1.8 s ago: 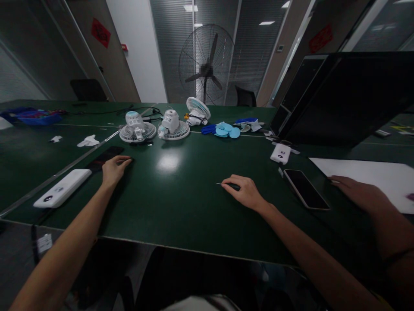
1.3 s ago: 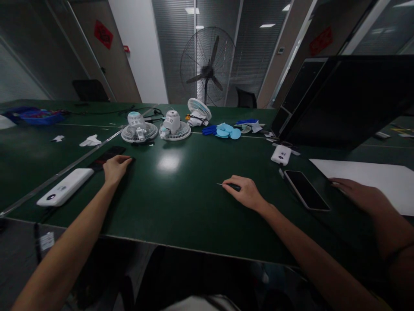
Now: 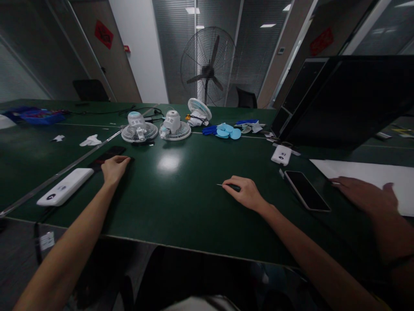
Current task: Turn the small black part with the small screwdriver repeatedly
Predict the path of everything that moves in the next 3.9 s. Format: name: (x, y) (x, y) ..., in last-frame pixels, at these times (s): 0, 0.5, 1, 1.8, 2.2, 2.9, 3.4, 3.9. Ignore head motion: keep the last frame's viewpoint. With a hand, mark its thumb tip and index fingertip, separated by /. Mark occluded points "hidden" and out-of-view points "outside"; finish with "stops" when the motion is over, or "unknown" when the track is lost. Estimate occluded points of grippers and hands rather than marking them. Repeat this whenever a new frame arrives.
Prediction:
small round black part: (130, 160) (130, 160) (129, 161) (173, 171) (210, 191) stops
left hand: (130, 159)/(128, 159) (129, 160)/(126, 160) (124, 159)/(126, 159) (173, 170)/(172, 170) (210, 194)/(210, 193) stops

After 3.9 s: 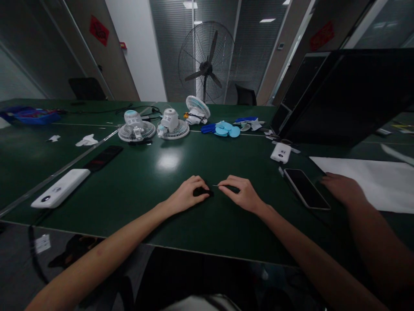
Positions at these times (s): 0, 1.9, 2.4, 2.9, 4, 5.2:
small round black part: (208, 192) (126, 160) stops

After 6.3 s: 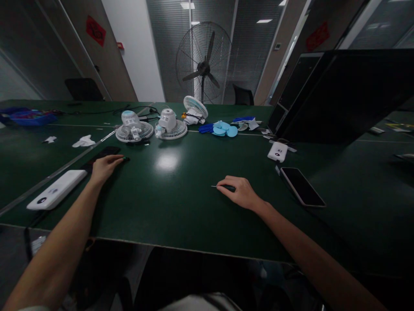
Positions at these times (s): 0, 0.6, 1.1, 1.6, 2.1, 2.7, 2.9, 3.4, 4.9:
small round black part: (124, 160) (125, 161) (196, 185) (209, 187) (209, 189) (209, 189) (205, 193) (129, 161) (129, 161)
left hand: (123, 160)/(121, 157) (125, 161)/(122, 160) (197, 183)/(197, 185) (209, 190)/(211, 185) (209, 192)/(211, 189) (208, 193)/(211, 189) (201, 194)/(207, 191) (128, 164)/(129, 159) (131, 161)/(132, 159)

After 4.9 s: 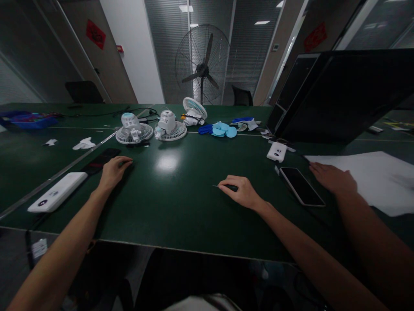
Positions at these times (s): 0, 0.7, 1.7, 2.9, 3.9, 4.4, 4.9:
small round black part: (129, 162) (119, 163) (117, 164) (208, 187) (206, 189) (133, 161) (119, 163)
left hand: (131, 163)/(132, 161) (119, 162)/(118, 161) (117, 163)/(114, 162) (208, 190)/(212, 186) (204, 192)/(209, 189) (133, 165)/(133, 160) (118, 168)/(113, 167)
right hand: (222, 188)/(219, 187) (222, 188)/(218, 187) (222, 189)/(218, 188) (221, 189)/(218, 188) (222, 184)/(218, 183) (226, 179)/(223, 178) (226, 179)/(223, 178)

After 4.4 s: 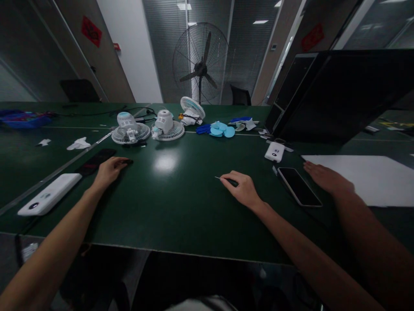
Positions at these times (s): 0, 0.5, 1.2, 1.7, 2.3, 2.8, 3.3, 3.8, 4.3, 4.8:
small black screwdriver: (228, 180) (227, 180) (227, 180) (226, 180) (226, 181) (225, 182) (225, 182) (224, 183) (225, 185) (219, 188)
small round black part: (128, 162) (114, 164) (114, 164) (114, 164) (114, 163) (115, 164) (113, 164) (126, 163) (203, 188) (203, 188)
left hand: (128, 166)/(128, 160) (112, 169)/(107, 168) (109, 164)/(106, 161) (110, 163)/(107, 160) (117, 164)/(113, 161) (116, 164)/(112, 163) (113, 164)/(109, 163) (130, 165)/(128, 163) (203, 192)/(207, 189) (202, 191)/(206, 189)
right hand: (223, 180)/(220, 178) (223, 180)/(220, 178) (222, 181)/(219, 180) (222, 182)/(219, 180) (222, 182)/(219, 180) (221, 183)/(219, 182) (221, 183)/(219, 182) (221, 184)/(218, 183) (220, 186)/(217, 185) (215, 190)/(212, 188)

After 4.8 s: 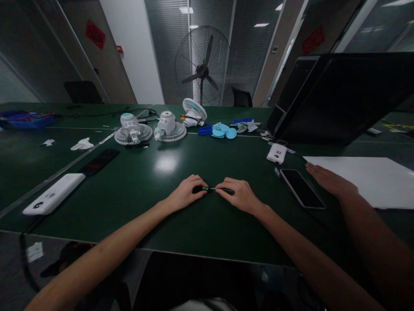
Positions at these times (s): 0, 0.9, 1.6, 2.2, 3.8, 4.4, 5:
small round black part: (206, 189) (178, 178) (123, 163) (123, 163) hidden (123, 164) (201, 187)
left hand: (206, 192)/(209, 190) (173, 178)/(180, 177) (115, 167)/(113, 168) (111, 161)/(109, 159) unknown

